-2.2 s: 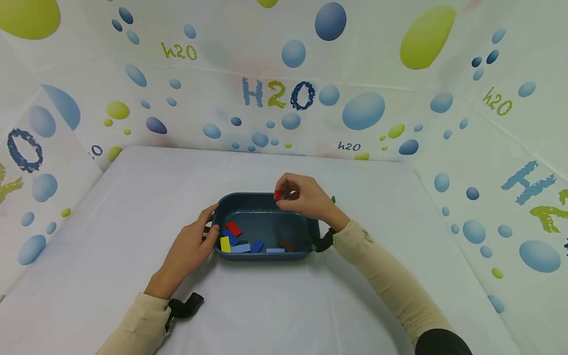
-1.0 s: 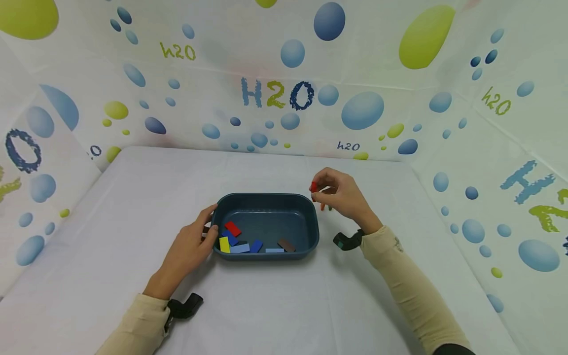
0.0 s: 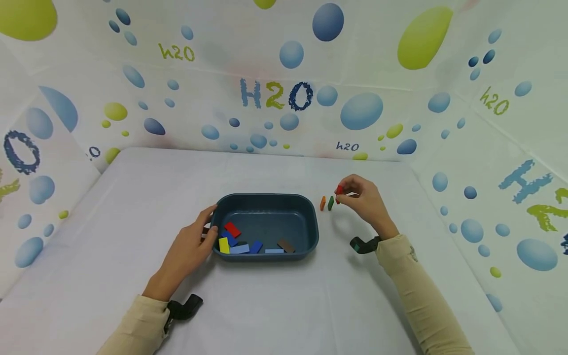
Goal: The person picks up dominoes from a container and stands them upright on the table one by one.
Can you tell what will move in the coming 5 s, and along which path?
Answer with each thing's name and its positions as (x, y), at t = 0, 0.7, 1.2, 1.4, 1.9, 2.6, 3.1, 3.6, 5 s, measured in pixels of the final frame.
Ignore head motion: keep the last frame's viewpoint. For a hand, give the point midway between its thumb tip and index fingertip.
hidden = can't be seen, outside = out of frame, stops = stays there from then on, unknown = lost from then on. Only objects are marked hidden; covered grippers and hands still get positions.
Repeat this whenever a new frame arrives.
red domino: (339, 189) (343, 192) (342, 197) (341, 198) (340, 200) stops
right hand: (331, 192) (336, 193) (334, 198) (333, 199) (332, 203) (330, 203) (333, 199) (333, 184) (247, 200)

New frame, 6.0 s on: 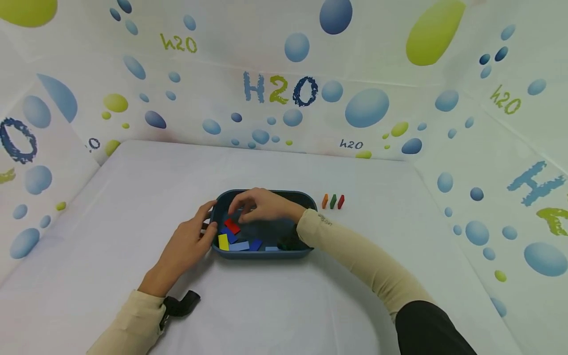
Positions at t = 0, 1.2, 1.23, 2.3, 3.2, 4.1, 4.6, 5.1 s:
red domino: (233, 226) (236, 228) (236, 228) (237, 221) (241, 210) (267, 204) (287, 200) (309, 199)
right hand: (228, 218) (226, 229) (226, 228) (230, 223) (234, 213) (258, 207) (278, 203) (300, 201)

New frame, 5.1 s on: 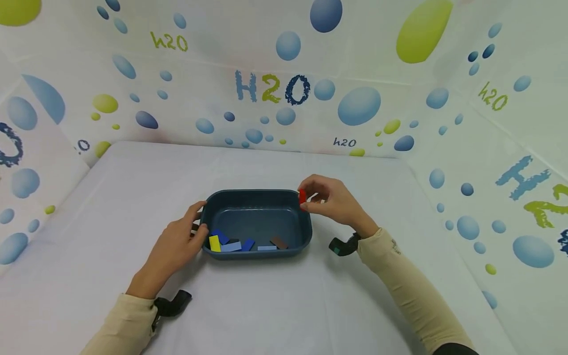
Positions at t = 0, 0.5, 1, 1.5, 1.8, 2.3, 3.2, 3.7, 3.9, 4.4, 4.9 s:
red domino: (303, 197) (314, 201) (318, 206) (318, 212) stops
right hand: (293, 199) (305, 203) (310, 208) (311, 215) (312, 215) (312, 218) (317, 215) (308, 199) (292, 194) (256, 198) (239, 215)

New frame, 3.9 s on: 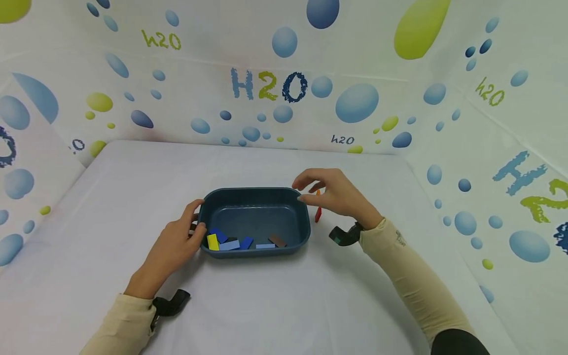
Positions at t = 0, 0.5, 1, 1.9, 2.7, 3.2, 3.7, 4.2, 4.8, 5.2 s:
dark blue domino: (246, 243) (246, 243) (246, 243) (246, 243) (242, 239) (240, 230) (238, 225) (247, 207) (259, 197) (273, 192)
right hand: (290, 193) (254, 198) (237, 215) (237, 238) (236, 239) (231, 233) (228, 227) (237, 209) (251, 200) (265, 195)

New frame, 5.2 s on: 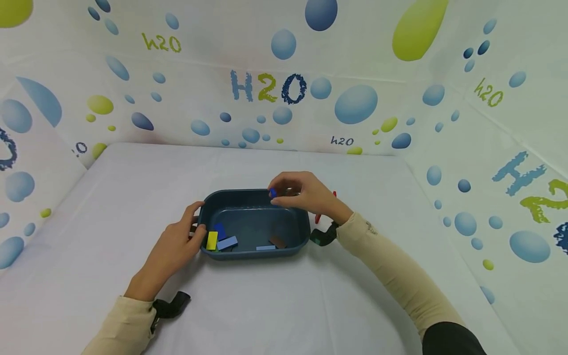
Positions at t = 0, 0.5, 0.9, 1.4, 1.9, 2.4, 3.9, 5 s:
dark blue domino: (272, 193) (290, 191) (303, 189) (317, 191) (325, 195) (327, 200) (326, 210) (325, 212)
right hand: (265, 196) (281, 194) (293, 192) (307, 193) (315, 195) (319, 202) (317, 212) (324, 199)

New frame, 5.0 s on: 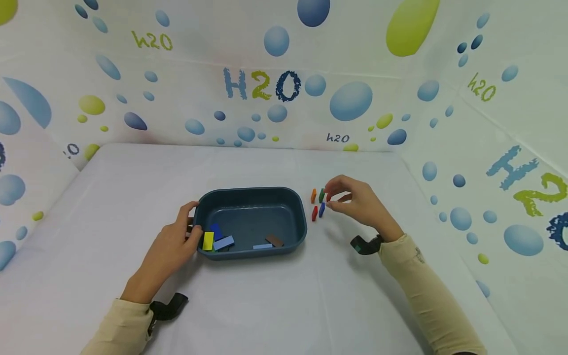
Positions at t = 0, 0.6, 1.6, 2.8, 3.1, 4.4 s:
right hand: (319, 197) (274, 187) (225, 216) (222, 244) (224, 247) (220, 243)

